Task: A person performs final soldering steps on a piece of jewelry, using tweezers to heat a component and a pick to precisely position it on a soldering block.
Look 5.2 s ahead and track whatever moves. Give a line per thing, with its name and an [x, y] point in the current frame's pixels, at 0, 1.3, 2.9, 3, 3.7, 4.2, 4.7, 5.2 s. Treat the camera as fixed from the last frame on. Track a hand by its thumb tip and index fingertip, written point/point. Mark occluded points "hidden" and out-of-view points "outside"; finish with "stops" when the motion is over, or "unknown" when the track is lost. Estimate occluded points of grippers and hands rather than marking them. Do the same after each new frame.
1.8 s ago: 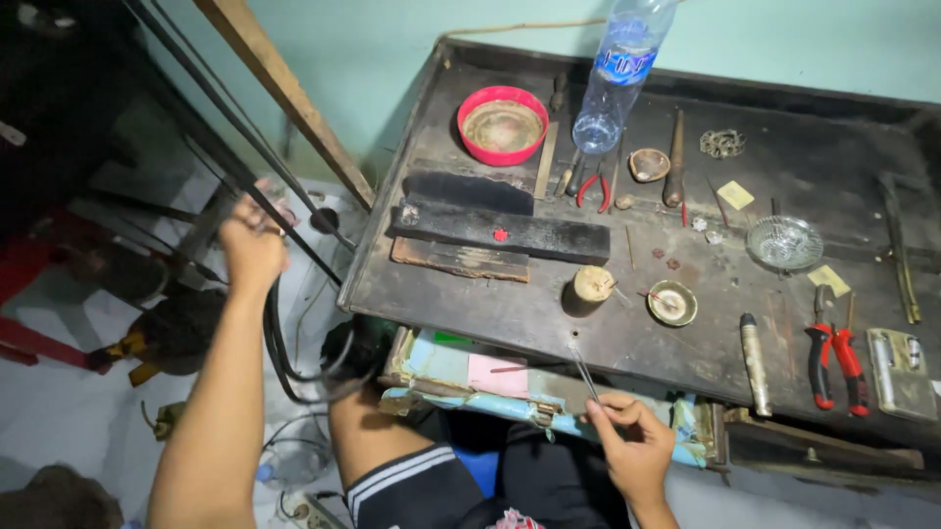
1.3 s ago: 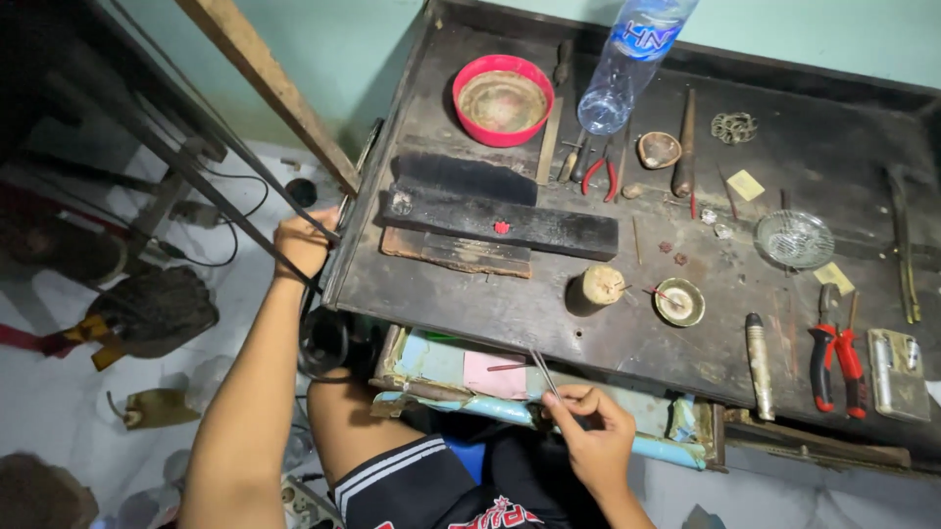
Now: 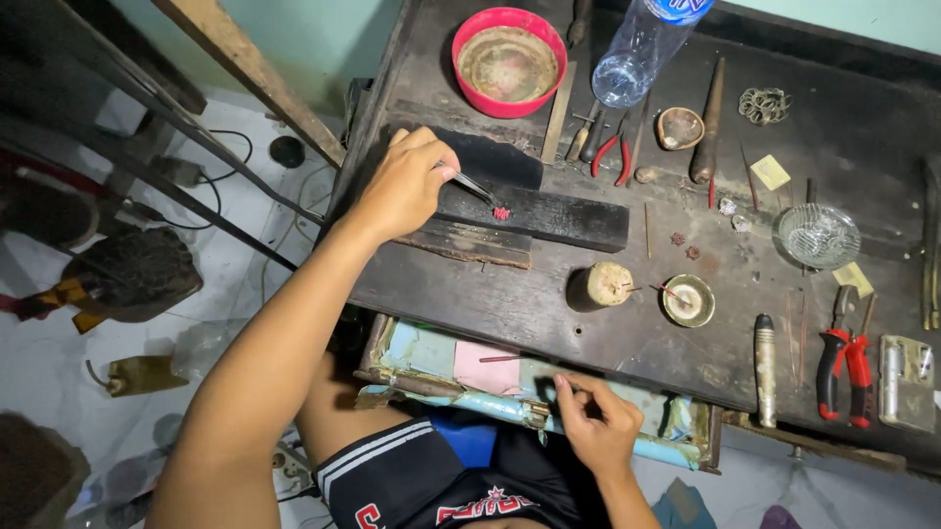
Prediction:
metal tweezers: [469, 185] [525, 236] [670, 300] [663, 302] [486, 276] [640, 227] [666, 220] [657, 216]
small flower-shaped metal component: [501, 213] [550, 200] [678, 239] [673, 240] [508, 245] [701, 212] [682, 232] [671, 230]
left hand: [446, 168]/[453, 176] [509, 258]/[510, 256] [674, 340]/[660, 336] [661, 337]/[650, 334] [483, 298]/[488, 299] [627, 231]/[626, 250] [648, 202]/[637, 220] [654, 195]/[626, 206]
right hand: [561, 379]/[565, 380] [565, 381]/[566, 383] [570, 483]/[571, 497] [572, 452]/[572, 466] [625, 406]/[608, 434] [606, 407]/[599, 400] [606, 401]/[607, 409] [608, 401]/[609, 408]

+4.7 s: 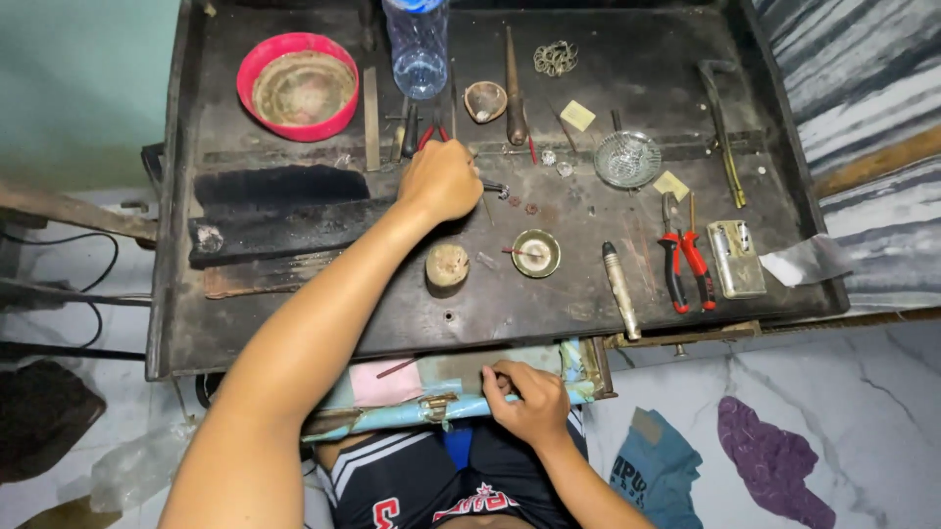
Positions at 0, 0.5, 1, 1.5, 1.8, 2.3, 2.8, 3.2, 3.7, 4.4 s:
metal tweezers: [485, 185] [476, 184] [478, 183] [479, 182] [490, 191] [487, 193] [487, 187] [476, 167] [355, 290] [347, 305]
left hand: [461, 174]/[460, 194] [463, 166]/[446, 184] [465, 164]/[454, 191] [465, 163]/[453, 190] [475, 170]/[466, 195] [475, 175]/[463, 193] [476, 171]/[465, 187] [463, 167]/[463, 179] [343, 304]/[335, 301] [408, 377]/[405, 358]
right hand: [489, 367]/[492, 374] [491, 367]/[495, 372] [492, 367]/[496, 373] [492, 367]/[497, 374] [492, 367]/[496, 374] [492, 368]/[496, 373] [493, 367]/[496, 376] [493, 368]/[496, 377] [557, 287]/[555, 293] [576, 171]/[574, 160]

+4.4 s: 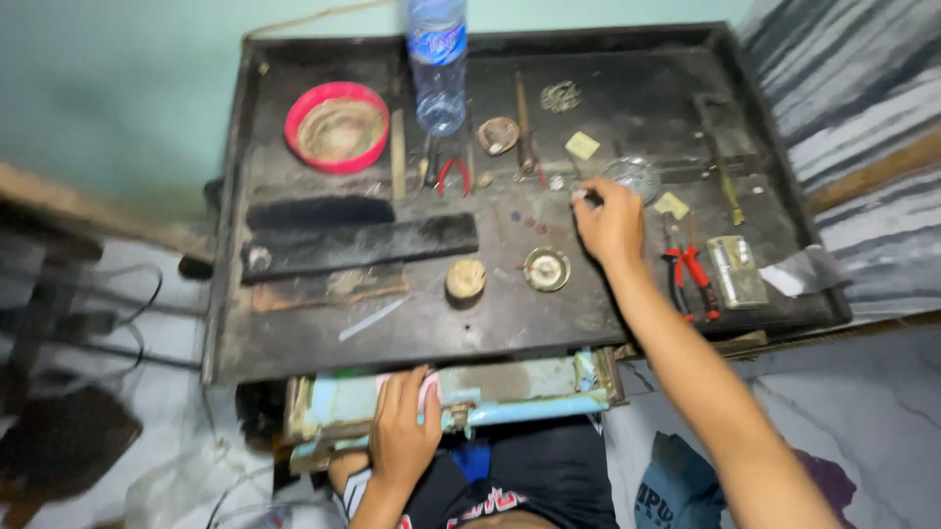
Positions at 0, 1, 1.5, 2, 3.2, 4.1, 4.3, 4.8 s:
silver ring with flower setting: [581, 195] [616, 450] hidden hidden [477, 278] [491, 306] stops
light blue workbench drawer: [453, 397] [456, 432] stops
long dark thin file: [420, 380] [420, 380] [420, 380] [420, 380] [484, 437] [468, 453] [460, 456] [460, 456]
right hand: [580, 198]/[578, 189] [611, 446]/[610, 438] unknown

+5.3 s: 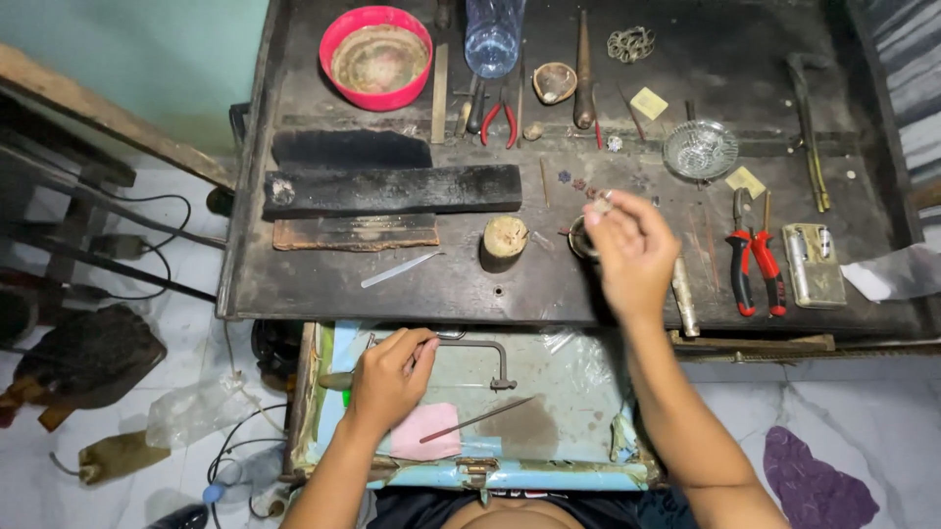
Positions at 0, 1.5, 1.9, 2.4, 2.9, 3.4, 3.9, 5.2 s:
silver ring with flower setting: [600, 204] hidden [639, 103] [490, 309] [524, 295] [545, 297] [531, 265] [531, 257]
red-handled needle file: [597, 122] [596, 127] [637, 75] [425, 297] [443, 300] [447, 296] [455, 300] [516, 275]
left hand: [433, 343]/[436, 341] [422, 335]/[423, 330] [431, 347]/[433, 337] [443, 320]/[469, 298] [446, 323]/[455, 306] [443, 323]/[453, 297] [451, 330]/[454, 317] [509, 312]/[519, 290]
right hand: [589, 214]/[604, 195] [604, 125]/[614, 117] [638, 109]/[658, 98] [473, 332]/[482, 303] [528, 310]/[542, 282] [547, 310]/[562, 295] [540, 272]/[543, 265] [542, 262]/[546, 260]

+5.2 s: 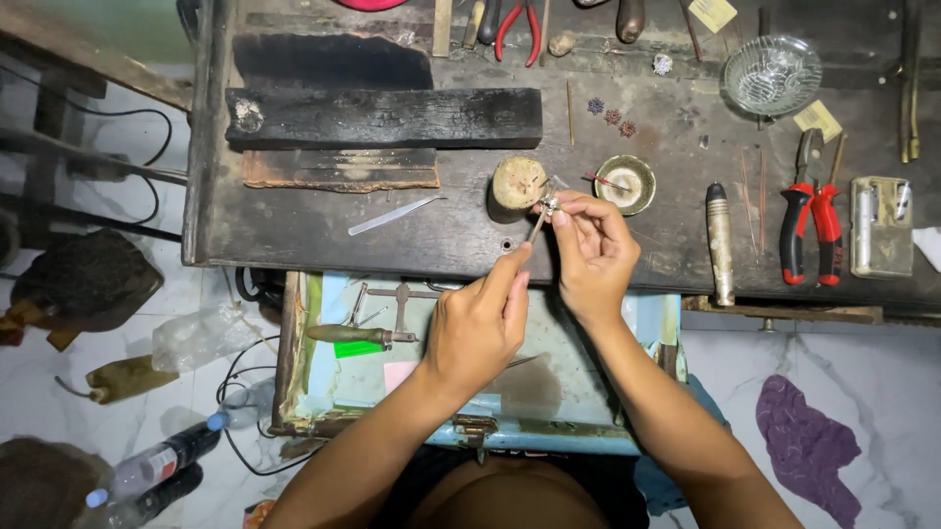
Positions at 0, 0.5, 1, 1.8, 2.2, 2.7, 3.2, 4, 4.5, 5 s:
left hand: [520, 275]/[533, 250] [523, 263]/[540, 244] [529, 264]/[543, 247] [526, 265]/[542, 248] [531, 251]/[546, 239] [529, 260]/[544, 245] [527, 262]/[543, 247] [531, 250]/[547, 236] [533, 245]/[548, 231] [531, 258]/[547, 245]

